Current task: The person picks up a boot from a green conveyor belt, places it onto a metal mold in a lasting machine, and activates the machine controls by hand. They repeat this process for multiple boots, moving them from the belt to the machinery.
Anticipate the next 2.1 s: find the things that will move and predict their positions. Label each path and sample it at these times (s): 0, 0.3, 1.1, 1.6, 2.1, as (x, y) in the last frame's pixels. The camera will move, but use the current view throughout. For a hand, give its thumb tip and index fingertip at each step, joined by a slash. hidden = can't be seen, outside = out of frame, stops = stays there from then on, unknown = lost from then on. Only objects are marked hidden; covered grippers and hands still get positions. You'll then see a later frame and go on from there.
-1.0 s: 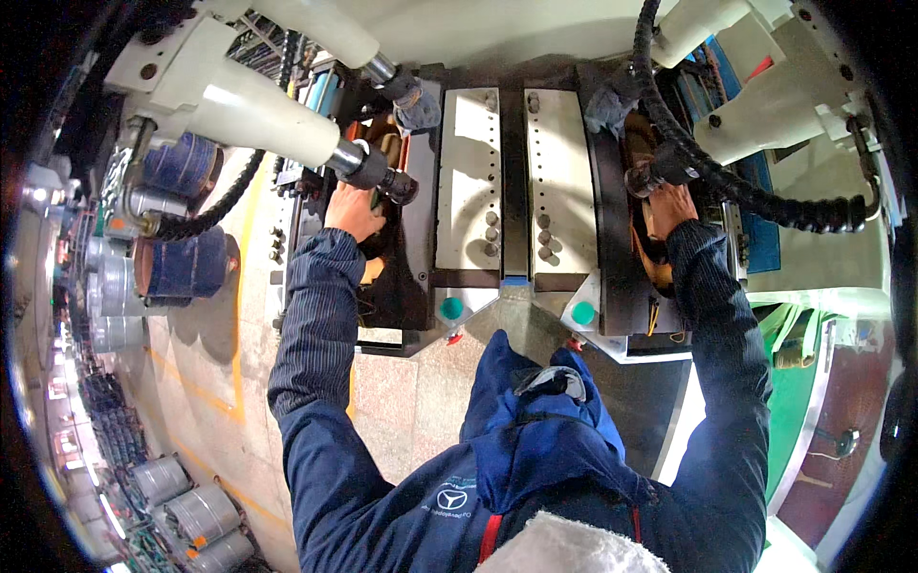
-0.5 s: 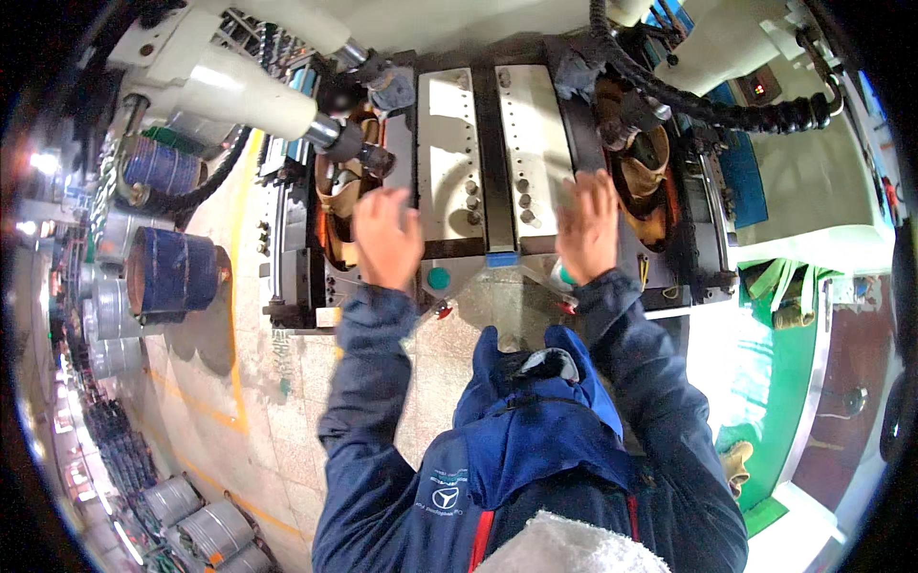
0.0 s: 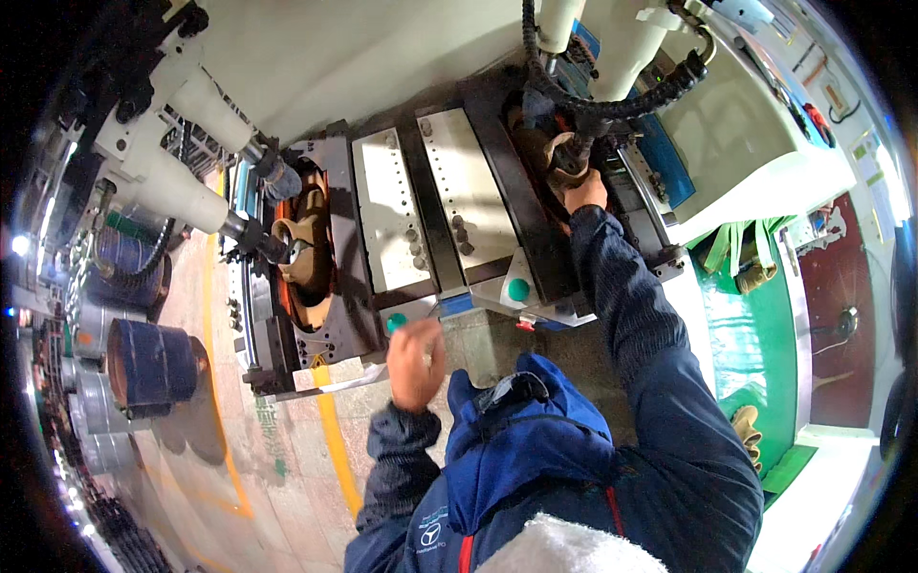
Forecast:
tan suede boot: (559, 160) (577, 159) (579, 172) (579, 172) hidden
left hand: (435, 342)/(432, 331) (444, 417)/(442, 412) (443, 380)/(444, 381) (476, 413)/(472, 410) (628, 338)/(625, 333)
right hand: (565, 184)/(587, 171) (574, 188)/(597, 166) (691, 337)/(692, 334) (702, 324)/(714, 320) (741, 291)/(742, 296)

